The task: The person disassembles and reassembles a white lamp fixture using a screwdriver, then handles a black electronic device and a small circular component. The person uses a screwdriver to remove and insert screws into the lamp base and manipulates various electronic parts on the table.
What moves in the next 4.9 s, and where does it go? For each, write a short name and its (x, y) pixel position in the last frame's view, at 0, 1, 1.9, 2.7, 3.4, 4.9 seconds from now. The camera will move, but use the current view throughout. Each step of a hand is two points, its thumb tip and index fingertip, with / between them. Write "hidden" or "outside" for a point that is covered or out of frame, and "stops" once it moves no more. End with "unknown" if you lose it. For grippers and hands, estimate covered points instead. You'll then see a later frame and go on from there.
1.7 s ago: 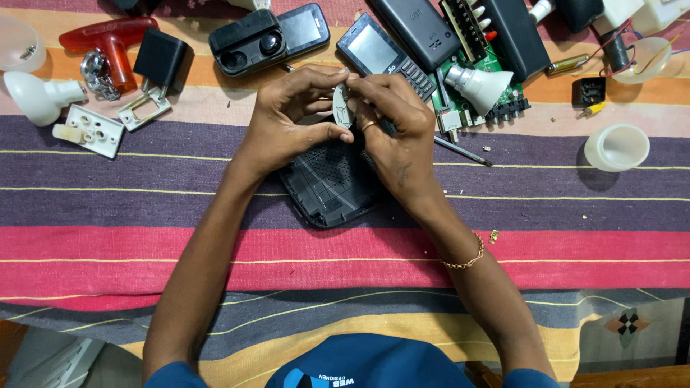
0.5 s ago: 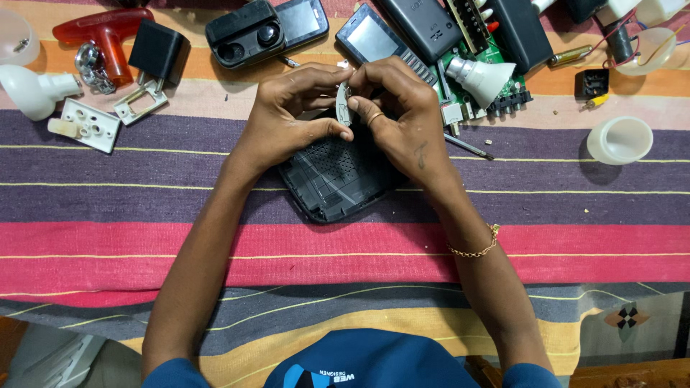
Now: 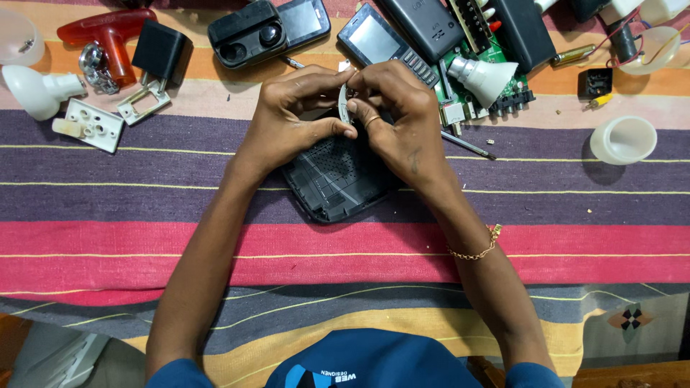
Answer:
small white circular plate: (344, 105) (328, 84) (340, 94) (344, 92) (351, 97) (353, 106)
left hand: (351, 130)/(354, 74) (342, 110)/(331, 52) (345, 117)/(340, 67) (349, 121)/(349, 61) (353, 126)/(354, 68) (355, 131)/(361, 76)
right hand: (352, 102)/(354, 86) (371, 105)/(368, 98) (355, 97)/(352, 91) (348, 104)/(359, 57) (350, 102)/(357, 51) (359, 103)/(357, 61)

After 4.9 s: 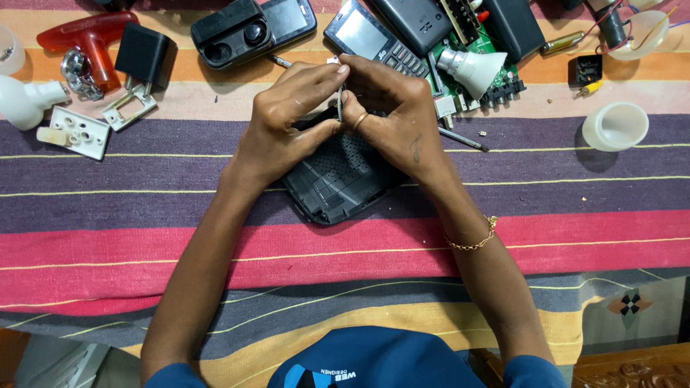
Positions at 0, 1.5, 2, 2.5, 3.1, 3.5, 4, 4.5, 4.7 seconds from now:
small white circular plate: (340, 102) (340, 95) (331, 81) stops
left hand: (343, 128)/(346, 71) (341, 125)/(342, 63) (334, 108)/(329, 49) (333, 105)/(326, 46) (335, 105)/(329, 48) (336, 106)/(333, 52) (336, 108)/(335, 55) (336, 108)/(335, 55) (334, 104)/(331, 51)
right hand: (346, 99)/(342, 56) (350, 94)/(349, 51) (344, 94)/(342, 64) (346, 92)/(341, 63) (344, 90)/(346, 68) (343, 88)/(346, 70) (341, 90)/(346, 71) (342, 92)/(344, 79) (343, 89)/(349, 69)

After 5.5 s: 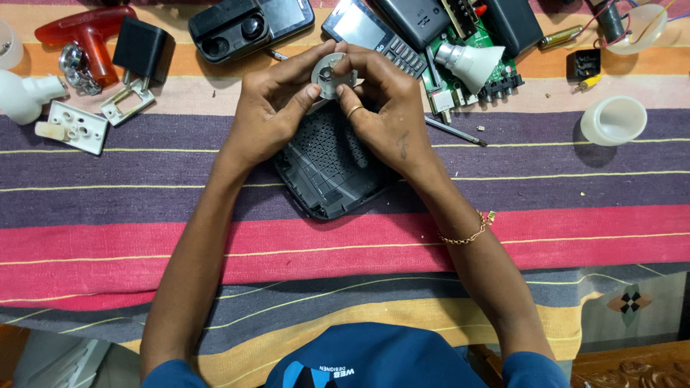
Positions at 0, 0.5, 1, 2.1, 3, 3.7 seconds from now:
small white circular plate: (333, 75) (323, 70) (322, 76) (328, 76) (322, 87) (318, 92)
left hand: (319, 92)/(329, 43) (319, 89)/(318, 35) (315, 95)/(323, 46) (310, 77)/(319, 51) (306, 81)/(317, 61) (298, 81)/(311, 64)
right hand: (341, 89)/(338, 73) (346, 88)/(338, 59) (336, 104)/(325, 70) (326, 107)/(325, 71) (322, 107)/(319, 76) (311, 118)/(311, 93)

